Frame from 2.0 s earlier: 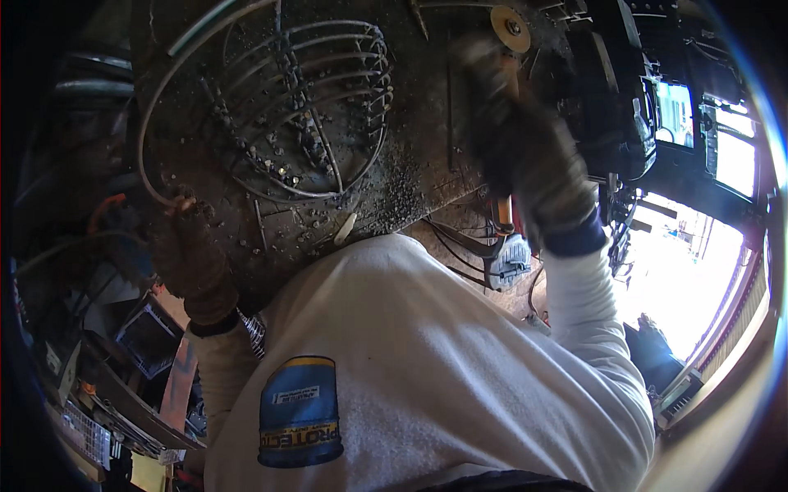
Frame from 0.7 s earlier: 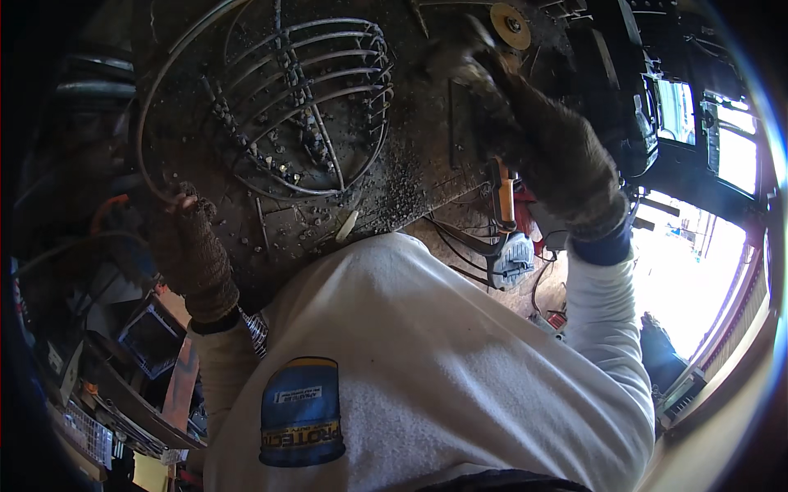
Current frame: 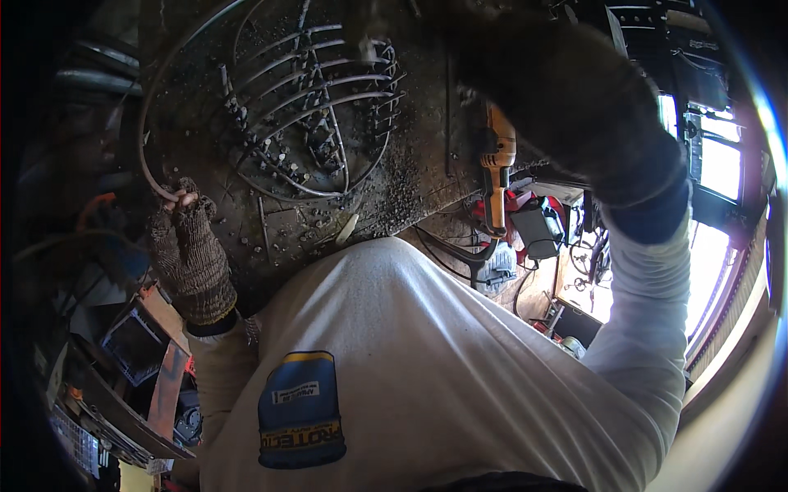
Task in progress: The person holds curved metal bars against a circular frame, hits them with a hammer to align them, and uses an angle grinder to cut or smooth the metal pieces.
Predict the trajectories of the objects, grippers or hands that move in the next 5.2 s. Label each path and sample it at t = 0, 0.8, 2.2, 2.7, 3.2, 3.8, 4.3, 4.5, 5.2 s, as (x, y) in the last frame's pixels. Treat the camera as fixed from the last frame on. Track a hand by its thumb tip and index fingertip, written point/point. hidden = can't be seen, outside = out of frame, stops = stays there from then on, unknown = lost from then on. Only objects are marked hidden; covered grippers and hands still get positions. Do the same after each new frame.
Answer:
curved metal bar: (160, 74) (80, 112) (111, 30) (109, 32) (110, 40) (306, 83) (325, 112) (327, 102) (318, 122)
metal-handled hammer: (400, 31) (423, 108) (496, 102) (483, 124) (478, 144) (428, 193) stops
left hand: (188, 203)/(182, 191) (167, 217)/(160, 203) (174, 200)/(159, 190) (172, 201)/(157, 191) (177, 198)/(150, 185) (187, 200)/(182, 189) (226, 186)/(219, 174) (237, 189)/(221, 175) (230, 190)/(219, 174)
right hand: (488, 93)/(442, 62) (467, 75)/(446, 59) (500, 149)/(490, 106) (505, 149)/(495, 112) (488, 185)/(476, 150) (452, 204)/(444, 176) (426, 125)/(426, 97) (434, 118)/(430, 91) (416, 120)/(415, 93)

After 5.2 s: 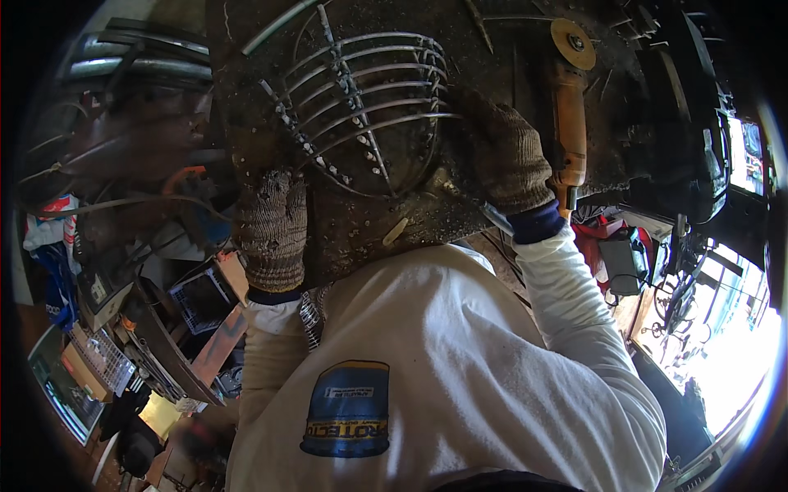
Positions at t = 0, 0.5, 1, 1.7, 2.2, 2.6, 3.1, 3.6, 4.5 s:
curved metal bar: (367, 128) (377, 139) (382, 145) (377, 138) (370, 138) (372, 128) (370, 110) (369, 105) (365, 111)
right hand: (463, 125)/(460, 97) (465, 127)/(464, 98) (472, 125)/(465, 99) (466, 125)/(462, 94) (463, 128)/(458, 94) (467, 122)/(462, 93) (491, 112)/(493, 87) (468, 115)/(462, 91) (470, 114)/(465, 90)

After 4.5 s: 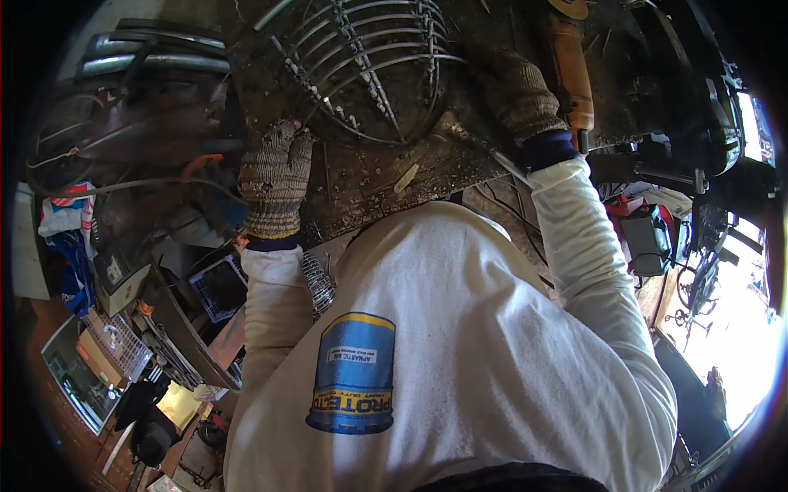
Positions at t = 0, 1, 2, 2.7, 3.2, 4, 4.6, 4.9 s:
curved metal bar: (369, 70) (375, 72) (364, 59) (337, 17) outside outside outside outside
left hand: (307, 137)/(295, 125) (306, 135)/(297, 126) (304, 134)/(288, 122) (277, 109)/(253, 103) (277, 28)/(275, 34) (318, 5)/outside (303, 7)/(295, 4) (306, 21)/(300, 17)
right hand: (471, 66)/(464, 47) (550, 96)/(563, 61) (585, 248)/(604, 228) (586, 249)/(596, 230) (568, 235)/(579, 216) (576, 251)/(580, 236) (570, 254)/(575, 237) (568, 256)/(573, 240)

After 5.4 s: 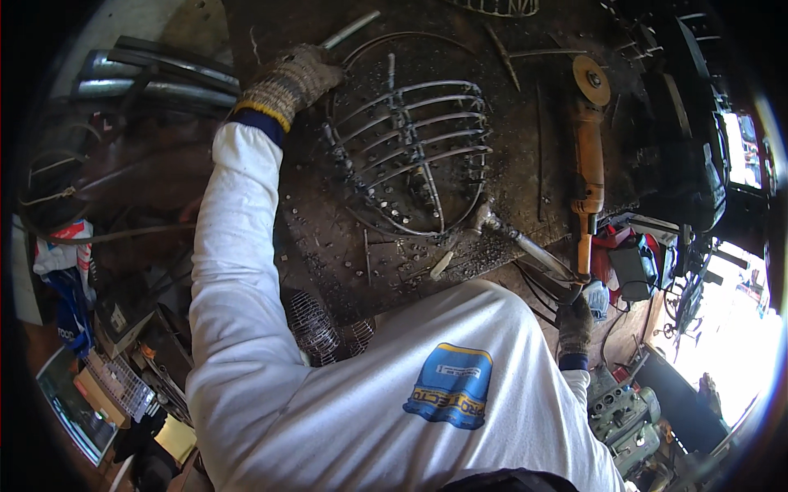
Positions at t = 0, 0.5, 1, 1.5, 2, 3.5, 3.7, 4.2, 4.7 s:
curved metal bar: (384, 37) (377, 39) (390, 38) (383, 37) (391, 35) (387, 35) (379, 37) (396, 33) (376, 19)
left hand: (339, 72)/(330, 67) (344, 70)/(329, 72) (351, 65)/(336, 63) (351, 64)/(334, 54) (355, 59)/(338, 54) (351, 52)/(350, 52) (353, 52)/(346, 51) (354, 65)/(343, 53) (346, 48)/(329, 39)
right hand: (563, 304)/(568, 288) (569, 299)/(570, 287) (572, 298)/(572, 292) (561, 298)/(561, 295) (562, 298)/(566, 289) (575, 302)/(584, 288) (570, 302)/(576, 295) (554, 304)/(559, 295) (547, 304)/(553, 294)

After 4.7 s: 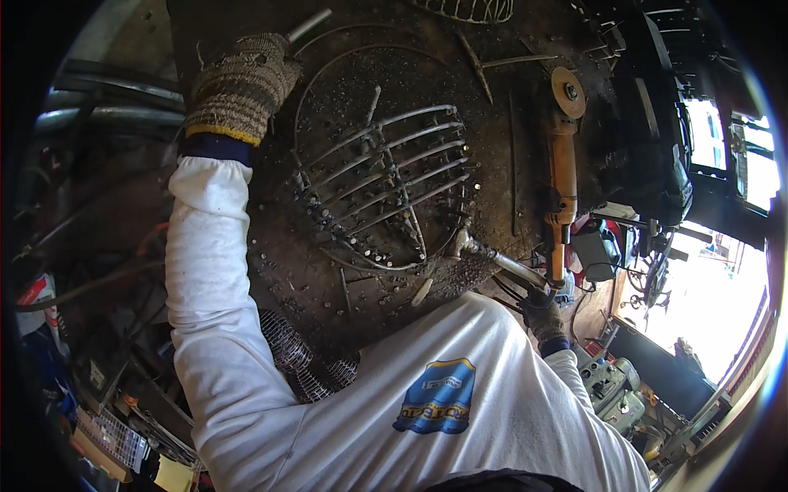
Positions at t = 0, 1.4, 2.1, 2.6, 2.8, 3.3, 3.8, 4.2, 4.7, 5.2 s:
curved metal bar: (342, 28) (573, 299) (535, 288) (540, 299) (565, 300) (573, 287) (378, 258) (349, 228) (332, 186) (340, 207)
welding electrode holder with cable: hidden (616, 347) (554, 304) (558, 301) (579, 313) (665, 303) (631, 206) (607, 204) (661, 276) (594, 207)
left hand: (308, 62)/(288, 51) (578, 314)/(575, 305) (535, 301)/(535, 295) (533, 305)/(536, 298) (548, 318)/(550, 308) (487, 386)/(488, 380) (311, 359)/(296, 354) (278, 334)/(263, 324) (230, 333)/(228, 314) (259, 321)/(250, 309)
right hand: (519, 303)/(524, 293) (585, 321)/(607, 305) (551, 310)/(549, 317) (559, 299)/(553, 302) (574, 308)/(570, 305) (654, 347)/(661, 315) (622, 272)/(655, 227) (608, 264)/(637, 214) (652, 355)/(686, 300) (605, 253)/(641, 186)

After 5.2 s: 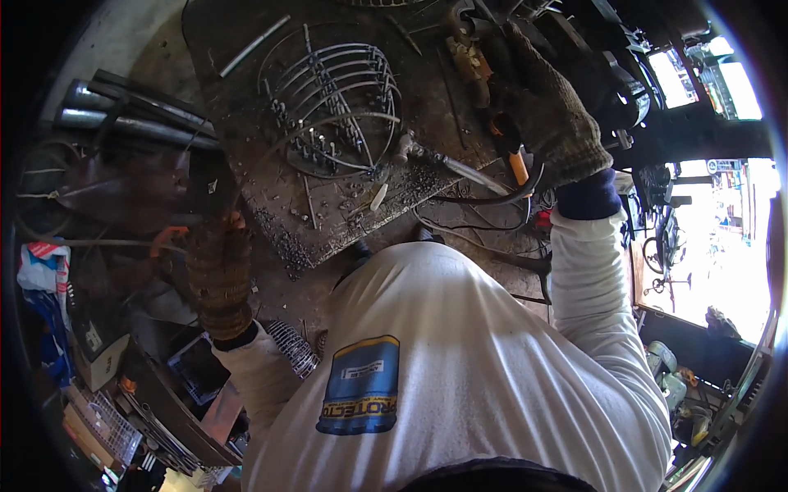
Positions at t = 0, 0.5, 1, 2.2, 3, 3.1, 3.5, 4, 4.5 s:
curved metal bar: (302, 129) (311, 120) (326, 110) (322, 101) (344, 99) (341, 104) (333, 115) (337, 109) (330, 112)
welding electrode holder with cable: (505, 80) (520, 74) (551, 84) (556, 78) (661, 106) (669, 108) (706, 125) (696, 105) (683, 125)
left hand: (235, 232)/(228, 218) (253, 220)/(243, 207) (259, 211)/(250, 194) (263, 206)/(251, 185) (290, 176)/(285, 160) (288, 180)/(284, 165) (276, 189)/(273, 172) (286, 171)/(271, 160) (253, 180)/(252, 162)
right hand: (501, 77)/(511, 28) (516, 84)/(514, 38) (539, 87)/(537, 50) (549, 94)/(563, 49) (661, 102)/(654, 69) (664, 108)/(659, 78) (705, 130)/(694, 102) (697, 127)/(682, 103) (686, 126)/(669, 106)

